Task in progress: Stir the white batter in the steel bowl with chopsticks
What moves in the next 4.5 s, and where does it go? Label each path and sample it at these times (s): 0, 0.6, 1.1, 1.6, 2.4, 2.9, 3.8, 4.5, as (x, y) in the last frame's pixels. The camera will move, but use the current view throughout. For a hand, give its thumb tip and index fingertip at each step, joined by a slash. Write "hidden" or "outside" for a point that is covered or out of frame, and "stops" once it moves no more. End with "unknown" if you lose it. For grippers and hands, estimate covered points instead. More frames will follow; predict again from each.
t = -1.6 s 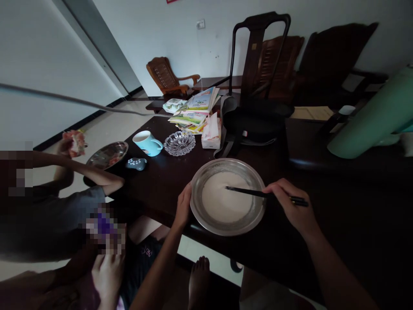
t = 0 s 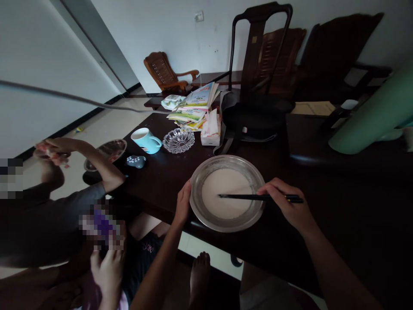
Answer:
pair of black chopsticks: (261, 197) (272, 199) (262, 195) (273, 198) (264, 198) (267, 191) (263, 198) (261, 199)

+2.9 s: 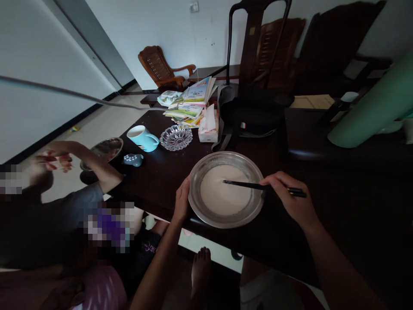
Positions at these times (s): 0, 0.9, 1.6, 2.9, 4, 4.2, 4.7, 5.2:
pair of black chopsticks: (265, 187) (261, 194) (259, 195) (265, 196) (260, 192) (270, 194) (262, 191) (272, 193)

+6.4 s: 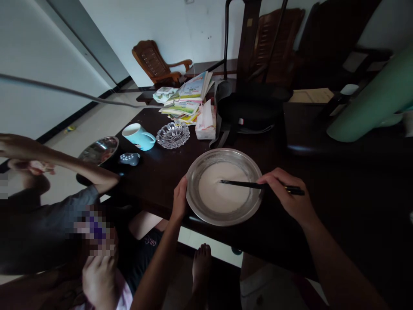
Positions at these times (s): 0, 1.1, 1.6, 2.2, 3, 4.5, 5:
pair of black chopsticks: (263, 186) (271, 188) (257, 189) (266, 192) (260, 187) (271, 189) (261, 187)

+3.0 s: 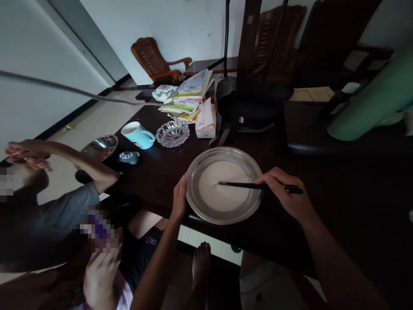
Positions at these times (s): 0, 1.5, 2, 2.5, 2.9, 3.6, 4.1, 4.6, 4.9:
pair of black chopsticks: (261, 186) (272, 188) (261, 186) (271, 189) (259, 191) (259, 191) (272, 187) (257, 191) (261, 192)

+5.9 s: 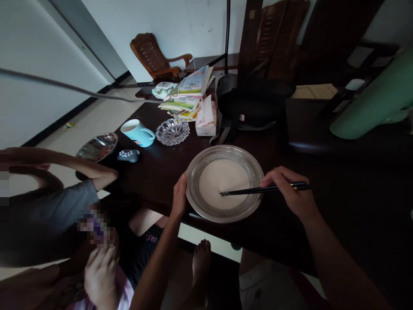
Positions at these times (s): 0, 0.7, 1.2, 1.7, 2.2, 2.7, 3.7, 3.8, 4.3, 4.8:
pair of black chopsticks: (265, 189) (261, 188) (266, 182) (265, 189) (266, 183) (266, 190) (269, 190) (259, 189) (273, 185) (260, 188)

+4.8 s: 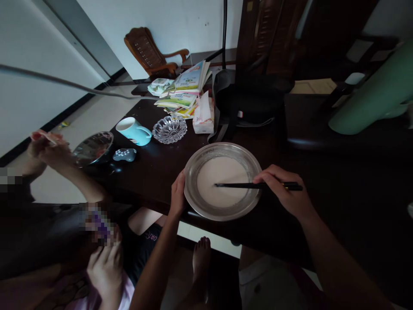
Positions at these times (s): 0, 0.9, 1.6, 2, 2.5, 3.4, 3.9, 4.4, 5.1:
pair of black chopsticks: (258, 186) (272, 181) (271, 181) (271, 184) (258, 189) (263, 180) (271, 185) (259, 187) (272, 179)
right hand: (266, 173)/(259, 182) (275, 166)/(266, 176) (273, 169)/(264, 178) (272, 170)/(264, 180) (265, 175)/(258, 185) (268, 172)/(262, 181) (272, 169)/(266, 180) (263, 174)/(257, 183) (277, 166)/(268, 178)

